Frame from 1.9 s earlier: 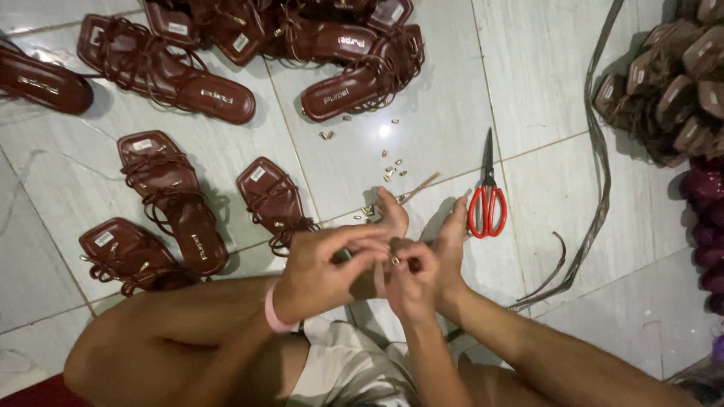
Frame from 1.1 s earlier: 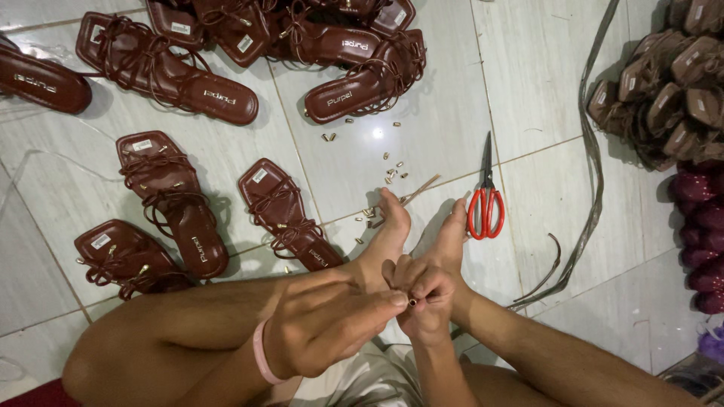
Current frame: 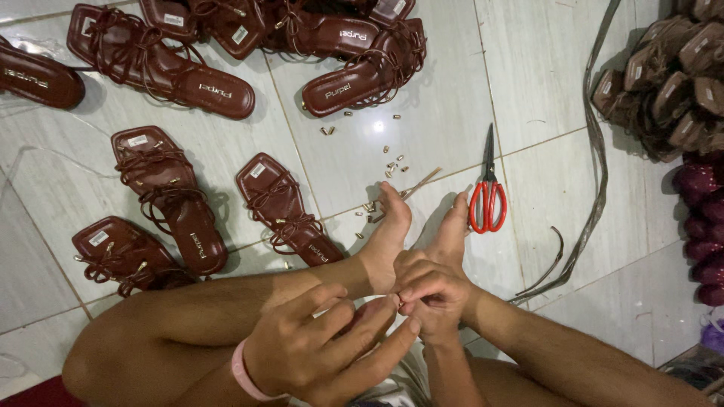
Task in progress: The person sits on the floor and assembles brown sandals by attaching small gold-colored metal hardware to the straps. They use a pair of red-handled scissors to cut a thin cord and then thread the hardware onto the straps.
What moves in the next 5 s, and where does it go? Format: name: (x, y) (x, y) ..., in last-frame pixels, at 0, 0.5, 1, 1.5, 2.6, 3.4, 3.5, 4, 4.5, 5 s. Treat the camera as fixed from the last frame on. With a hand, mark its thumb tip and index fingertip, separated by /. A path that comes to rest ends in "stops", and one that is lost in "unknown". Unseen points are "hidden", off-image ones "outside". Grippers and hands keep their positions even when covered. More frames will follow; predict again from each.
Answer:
small gold metal end cap: (399, 302) (400, 305) (394, 304) (399, 312) (405, 304) (409, 292) (409, 292) (407, 291) (408, 285) (408, 277)
left hand: (391, 330)/(415, 318) (388, 345)/(405, 322) (385, 345)/(409, 318) (395, 347)/(413, 321) (389, 320)/(391, 311) (402, 299)/(403, 285) (402, 299)/(404, 284) (397, 304)/(402, 282) (404, 298)/(404, 258) (398, 289)/(393, 257)
right hand: (404, 310)/(406, 297) (401, 304)/(407, 298) (400, 309)/(406, 299) (400, 303)/(407, 303) (400, 296)/(411, 299) (413, 291)/(418, 286) (414, 294)/(416, 287) (414, 296)/(414, 290) (404, 295)/(404, 293) (409, 289)/(406, 285)

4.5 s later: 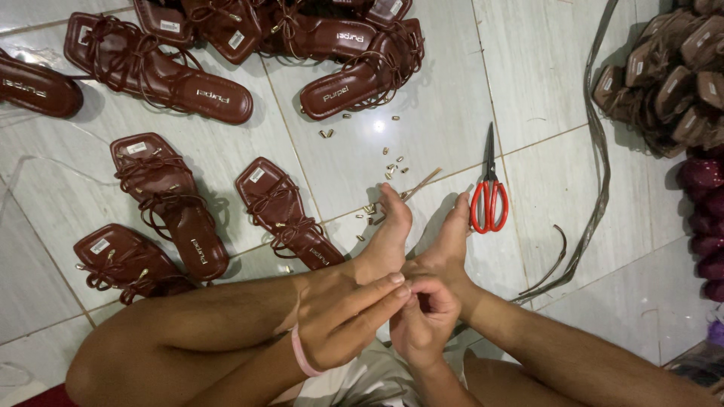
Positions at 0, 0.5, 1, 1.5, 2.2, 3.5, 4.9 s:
small gold metal end cap: (407, 284) (407, 275) (407, 273) (382, 275) (360, 258) (356, 256) (372, 268)
left hand: (403, 296)/(402, 256) (397, 287)/(391, 255) (372, 273)/(374, 252) (371, 274)/(382, 264) (349, 258)/(351, 246) (344, 260)/(347, 253) (356, 276)/(353, 262)
right hand: (403, 294)/(403, 292) (408, 288)/(405, 283) (410, 281)/(411, 274) (380, 278)/(388, 280) (390, 264)/(392, 257) (383, 266)/(386, 251) (384, 270)/(386, 267)

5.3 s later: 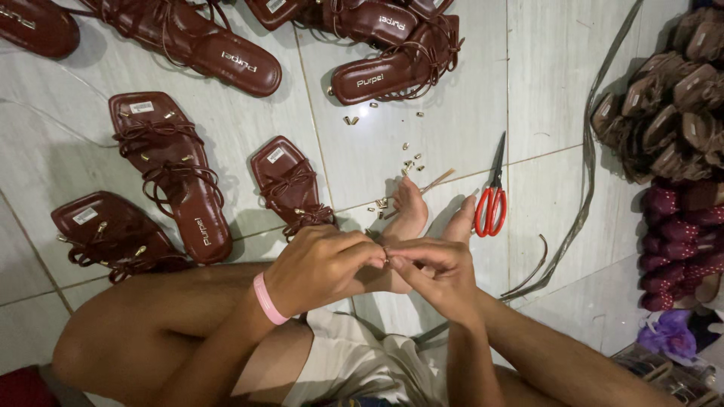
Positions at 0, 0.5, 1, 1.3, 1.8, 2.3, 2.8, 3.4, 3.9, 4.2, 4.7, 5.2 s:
small gold metal end cap: (386, 259) (387, 260) (361, 200) (356, 200) (359, 199) (338, 215) stops
left hand: (373, 280)/(372, 261) (379, 284)/(376, 264) (349, 205)/(356, 188) (347, 204)/(354, 188) (317, 209)/(314, 204) (324, 213)/(322, 212) (322, 208)/(319, 205) (325, 220)/(318, 210) (325, 223)/(325, 220) (327, 227)/(329, 222) (330, 224)/(323, 217) (328, 220)/(322, 217)
right hand: (397, 262)/(390, 254) (397, 261)/(393, 257) (368, 207)/(361, 200) (369, 204)/(362, 198) (369, 199)/(364, 200) (345, 215)/(343, 216) (340, 217)/(339, 219) (345, 218)/(341, 220) (347, 218)/(345, 216) stops

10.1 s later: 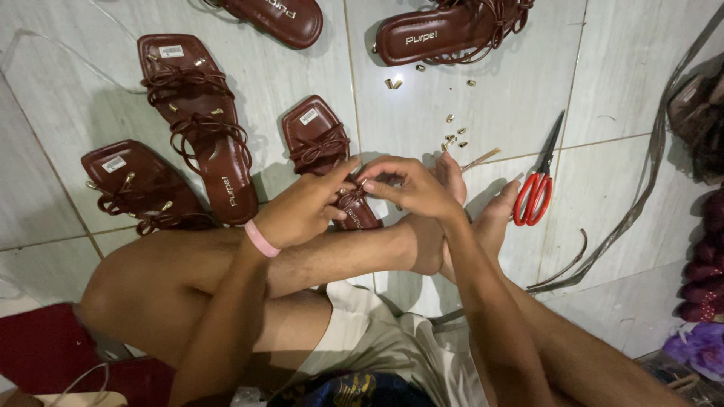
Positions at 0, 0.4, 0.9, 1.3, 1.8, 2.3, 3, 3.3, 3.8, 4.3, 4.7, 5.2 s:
small gold metal end cap: (360, 181) (368, 178) (373, 177) (372, 175) (370, 174) (370, 169) (366, 175) (364, 172) (364, 181) stops
left hand: (337, 211)/(360, 155) (351, 211)/(366, 181) (351, 211)/(376, 182) (356, 208)/(373, 184) (361, 201)/(349, 167) (365, 202)/(367, 164) (365, 201)/(353, 177) (364, 198)/(357, 179) (357, 192)/(357, 189) stops
right hand: (366, 186)/(361, 180) (370, 185)/(367, 181) (377, 178)/(365, 177) (378, 178)/(364, 172) (374, 180)/(365, 178) (368, 174)/(363, 175) (372, 180)/(362, 177) (373, 173)/(366, 165) (371, 181)/(366, 177) (365, 184)/(361, 179) stops

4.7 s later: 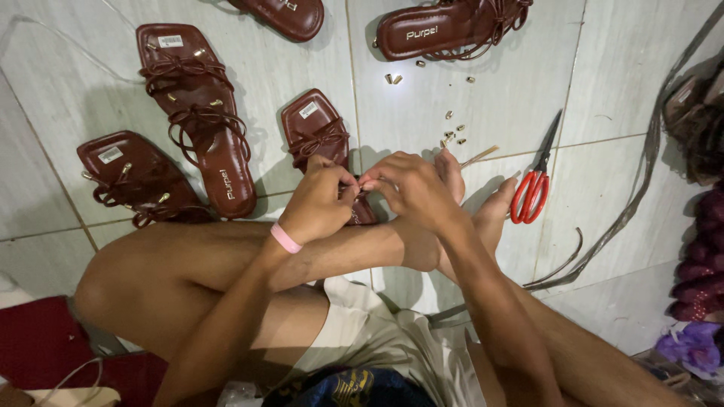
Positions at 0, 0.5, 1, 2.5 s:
left hand: (356, 190)/(351, 186) (358, 188)/(353, 182) (354, 195)/(349, 177) (362, 186)/(363, 172)
right hand: (369, 186)/(367, 181) (367, 184)/(365, 176) (366, 174)/(364, 168) (521, 166)/(523, 154)

